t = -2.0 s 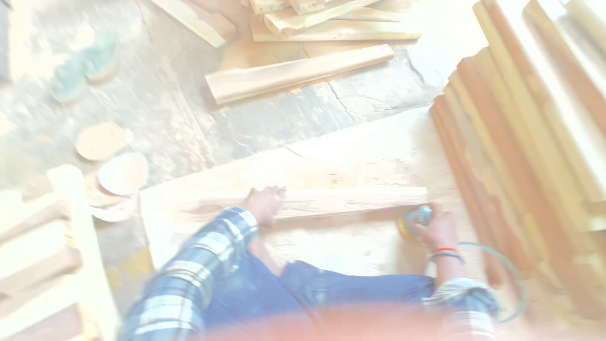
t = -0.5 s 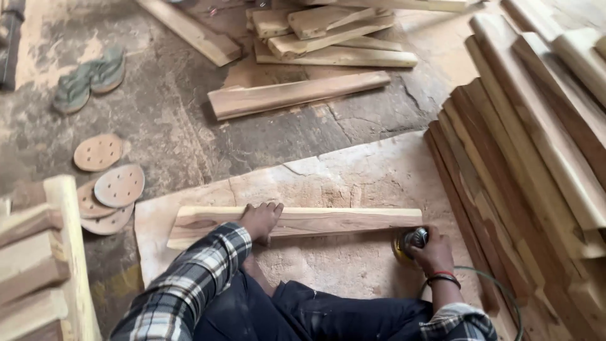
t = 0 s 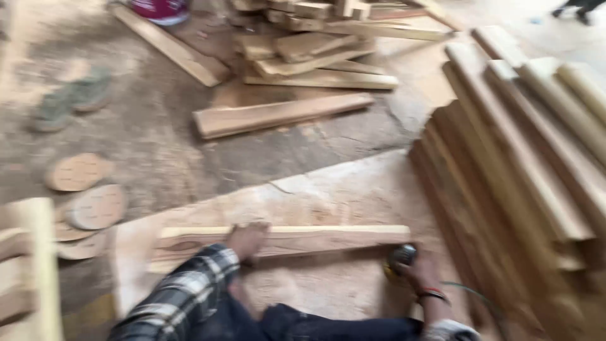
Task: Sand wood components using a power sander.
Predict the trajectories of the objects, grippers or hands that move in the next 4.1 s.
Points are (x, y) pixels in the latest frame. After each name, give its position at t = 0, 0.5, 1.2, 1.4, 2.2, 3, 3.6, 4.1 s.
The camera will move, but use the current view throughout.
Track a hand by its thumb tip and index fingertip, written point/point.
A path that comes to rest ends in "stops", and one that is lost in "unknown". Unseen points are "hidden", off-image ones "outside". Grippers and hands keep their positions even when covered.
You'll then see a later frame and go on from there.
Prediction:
yellow and black orbital sander: (401, 260) (397, 259) (390, 259) (389, 258) (385, 264) (391, 260) (389, 263) (391, 266)
left hand: (251, 266)/(265, 221) (246, 262)/(256, 234) (242, 264)/(257, 224) (245, 259)/(261, 218) (246, 254)/(257, 225) (246, 273)/(259, 225) (248, 271)/(261, 223) (245, 268)/(261, 228)

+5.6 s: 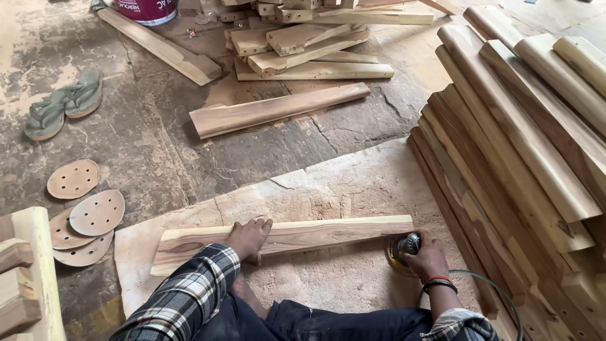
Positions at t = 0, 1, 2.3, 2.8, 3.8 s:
yellow and black orbital sander: (404, 249) (412, 252) (355, 215) (341, 219) (339, 212)
left hand: (261, 269)/(269, 218) (254, 272)/(264, 220) (221, 257)/(209, 224) (190, 245)/(167, 229) (189, 245)/(165, 233)
right hand: (400, 256)/(416, 232) (410, 260)/(422, 237) (352, 213)/(364, 205) (339, 215)/(347, 207) (340, 208)/(349, 199)

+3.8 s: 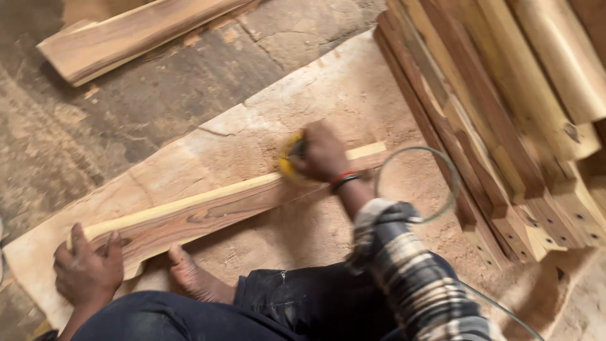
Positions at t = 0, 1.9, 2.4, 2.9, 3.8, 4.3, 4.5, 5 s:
yellow and black orbital sander: (298, 157) (354, 149) (257, 187) (319, 160) (258, 182) (267, 184) (330, 168) (292, 180)
right hand: (298, 151)/(308, 137) (348, 152)/(359, 130) (256, 196)/(264, 169) (313, 162)/(321, 139) (252, 185)/(258, 157) (263, 190)/(269, 164) (323, 169)/(332, 146) (288, 186)/(293, 159)

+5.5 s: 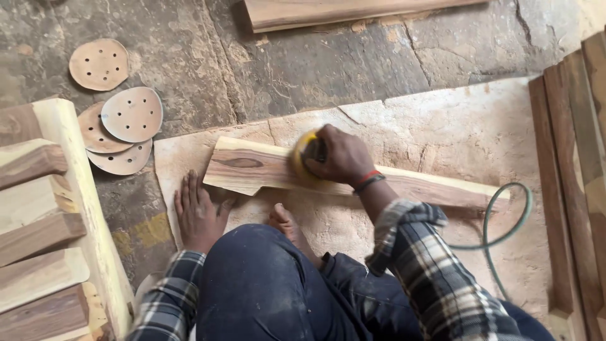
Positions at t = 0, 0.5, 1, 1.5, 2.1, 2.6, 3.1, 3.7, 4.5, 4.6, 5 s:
yellow and black orbital sander: (312, 155) (399, 168) (399, 164) (279, 146) (347, 160) (373, 175) (261, 167) (307, 168) (286, 167) (262, 166) (205, 168)
left hand: (232, 201)/(197, 176) (228, 199)/(208, 194) (229, 197)/(210, 198) (221, 198)/(206, 198) (223, 202)/(208, 198) (223, 202)/(208, 198) (219, 201)/(204, 197) (220, 200)/(205, 199) (215, 198)/(203, 197) (215, 198)/(202, 197) (212, 201)/(191, 179)
right hand: (306, 159)/(320, 137) (394, 173)/(409, 152) (394, 167)/(409, 144) (273, 151)/(285, 126) (344, 165)/(357, 139) (370, 181)/(384, 158) (258, 175)/(268, 150) (303, 177)/(314, 148) (283, 172)/(295, 148) (261, 172)/(274, 148) (207, 179)/(211, 154)

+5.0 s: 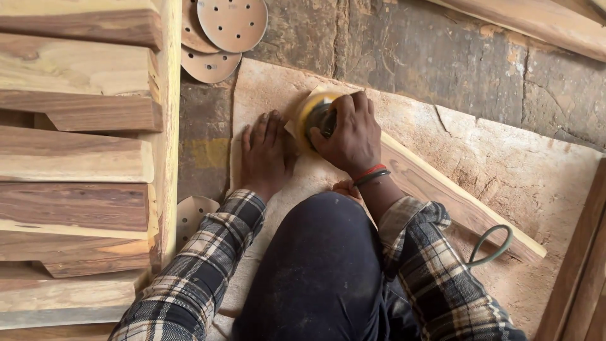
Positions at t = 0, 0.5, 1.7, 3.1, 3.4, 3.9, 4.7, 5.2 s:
yellow and black orbital sander: (320, 119) (311, 105) (313, 80) (415, 137) (451, 171) (329, 94) (413, 152) (317, 81)
left hand: (294, 152)/(281, 120) (294, 150)/(281, 119) (296, 149)/(280, 126) (297, 151)/(283, 137) (297, 154)/(282, 133) (295, 149)/(280, 124) (293, 153)/(285, 139) (294, 146)/(284, 127)
right hand: (315, 130)/(335, 108) (311, 110)/(331, 86) (314, 78)/(334, 54) (418, 127)/(439, 120) (459, 166)/(481, 161) (333, 96)/(349, 74) (412, 153)/(434, 137) (318, 83)/(332, 59)

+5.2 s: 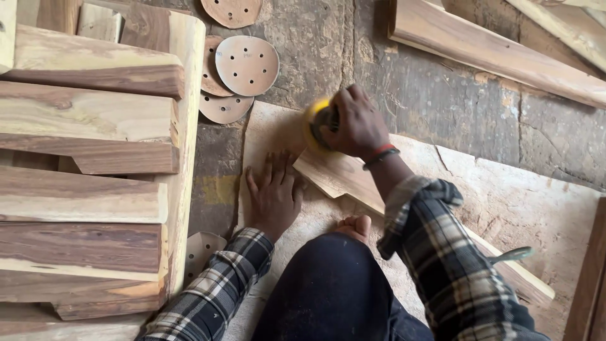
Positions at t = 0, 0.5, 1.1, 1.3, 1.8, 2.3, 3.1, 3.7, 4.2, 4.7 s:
yellow and black orbital sander: (324, 124) (336, 134) (331, 121) (309, 113) (346, 135) (319, 114) (302, 139) (440, 214) (493, 262) (425, 210)
left hand: (301, 183)/(291, 164) (302, 186)/(291, 170) (301, 186)/(290, 183) (300, 186)/(288, 184) (300, 184)/(288, 169) (301, 185)/(287, 176) (300, 187)/(287, 175) (300, 192)/(286, 183) stops
right hand: (325, 125)/(339, 105) (335, 136)/(350, 115) (330, 117)/(343, 98) (304, 111)/(317, 91) (345, 126)/(360, 111) (322, 100)/(337, 87) (303, 138)/(317, 119) (441, 214)/(463, 203) (493, 258)/(512, 254) (425, 206)/(438, 197)

